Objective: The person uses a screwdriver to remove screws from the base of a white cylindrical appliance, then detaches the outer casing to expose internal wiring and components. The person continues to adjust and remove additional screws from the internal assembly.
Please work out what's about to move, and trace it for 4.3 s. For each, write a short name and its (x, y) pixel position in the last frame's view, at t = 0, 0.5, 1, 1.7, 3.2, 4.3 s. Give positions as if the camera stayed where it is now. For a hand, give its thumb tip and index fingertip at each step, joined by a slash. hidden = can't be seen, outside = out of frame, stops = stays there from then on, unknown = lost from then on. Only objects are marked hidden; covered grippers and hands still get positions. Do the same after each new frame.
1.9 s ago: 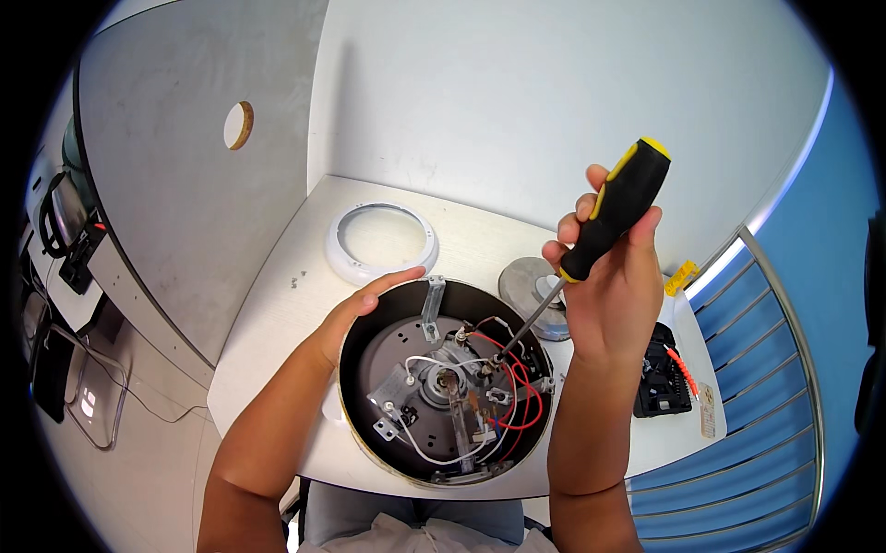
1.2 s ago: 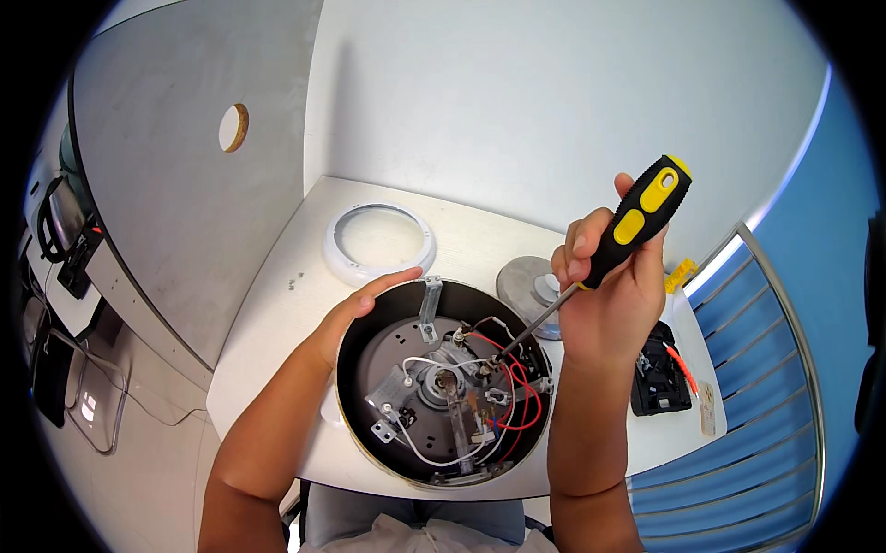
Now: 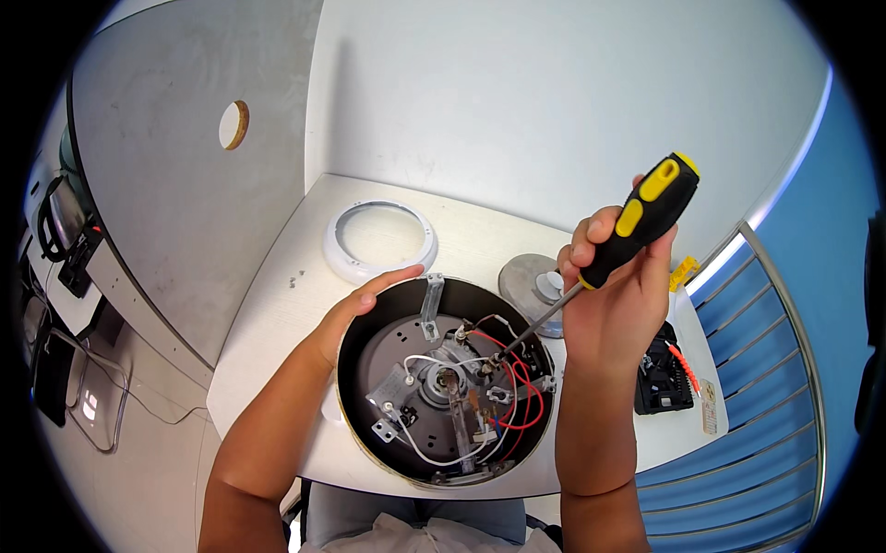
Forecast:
black and yellow screwdriver: (616, 247) (609, 246) (618, 256) (615, 256) (629, 271) (696, 270)
right hand: (681, 226)/(629, 179) (659, 224)/(626, 195) (656, 233)/(629, 198) (666, 247)/(631, 203) (688, 248)/(658, 228) (743, 244)/(736, 207)

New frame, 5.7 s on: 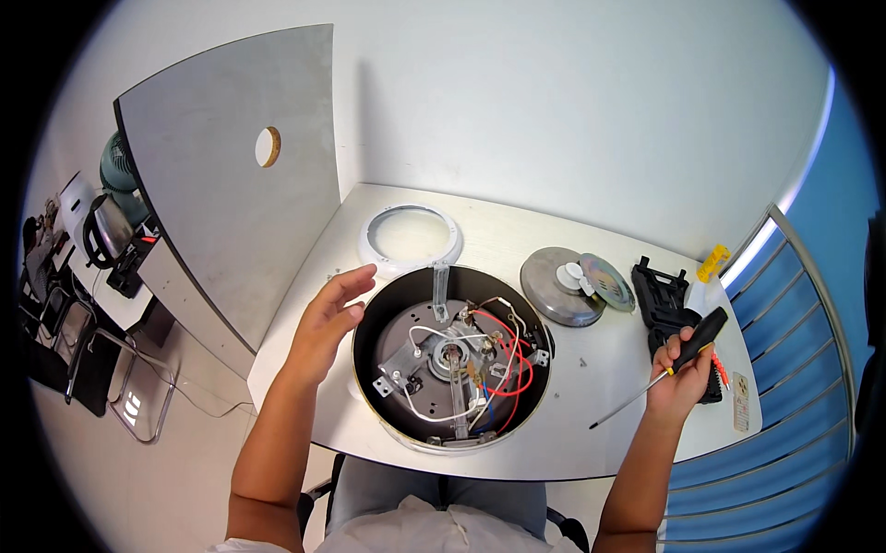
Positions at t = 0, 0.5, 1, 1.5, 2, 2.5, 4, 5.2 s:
black and yellow screwdriver: (681, 359) (623, 373) (589, 389) (654, 371) (663, 392) (662, 398) (664, 403) (706, 289)
left hand: (360, 306)/(372, 273) (351, 321)/(387, 299) (340, 353)/(371, 319) (436, 305)/(445, 296) (466, 335)/(479, 334) (444, 339)/(467, 340) (470, 339)/(475, 334) (417, 291)/(427, 287)
right hand: (711, 341)/(699, 319) (619, 358)/(611, 341) (579, 398)/(576, 374) (646, 364)/(645, 336) (665, 381)/(664, 363) (668, 383)/(665, 367) (670, 386)/(673, 372) (770, 280)/(740, 213)

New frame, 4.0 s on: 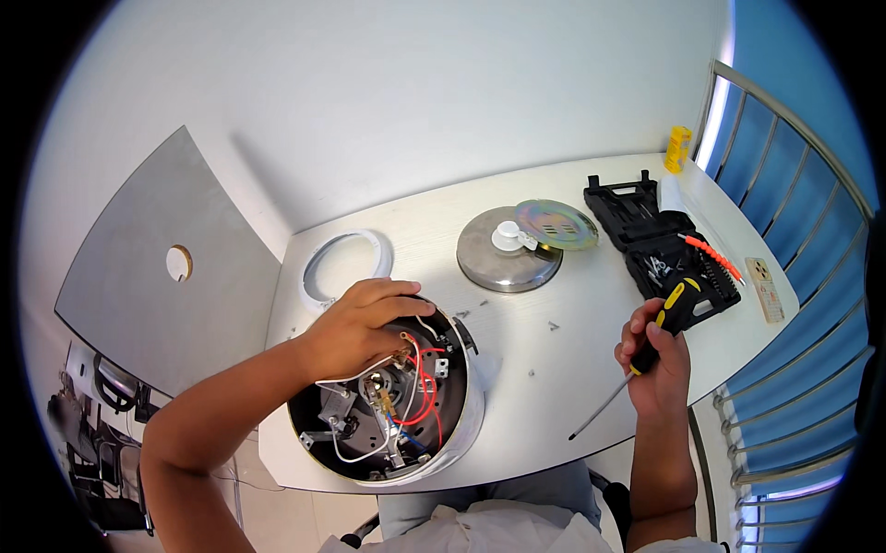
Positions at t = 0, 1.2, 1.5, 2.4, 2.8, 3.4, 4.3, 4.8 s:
black and yellow screwdriver: (651, 348) (576, 222) (310, 254) (260, 310) (244, 327) (237, 339) (251, 321) (268, 302)
left hand: (397, 357)/(398, 351) (319, 337)/(323, 331) (289, 341)/(303, 328) (297, 352)/(322, 320) stops
right hand: (650, 327)/(651, 306) (689, 155)/(574, 73) (285, 173)/(267, 165) (232, 289)/(246, 267) (216, 334)/(249, 290) (218, 357)/(246, 305) (219, 320)/(251, 277) (234, 270)/(243, 253)

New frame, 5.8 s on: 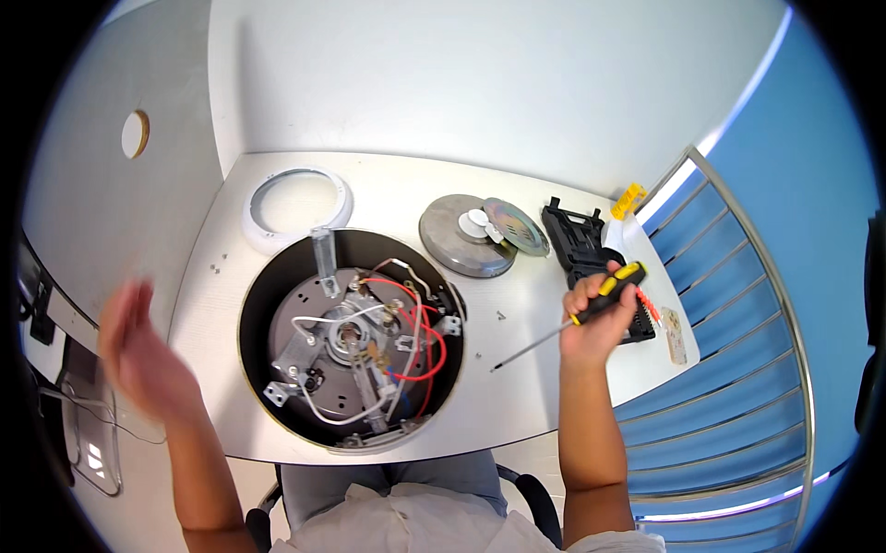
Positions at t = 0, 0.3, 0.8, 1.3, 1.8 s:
black and yellow screwdriver: (588, 311) (562, 298) (555, 299) (588, 297) (623, 287)
small metal screw: (496, 368) (478, 356) (473, 356) (475, 357) (480, 359)
left hand: (133, 373)/(130, 306) (486, 496)/(504, 457) (495, 410)/(479, 361) (497, 410)/(487, 356) (242, 499)/(271, 484)
right hand: (637, 285)/(615, 263) (600, 275)/(582, 259) (591, 276)/(574, 260) (629, 285)/(615, 267) (675, 275)/(655, 237)

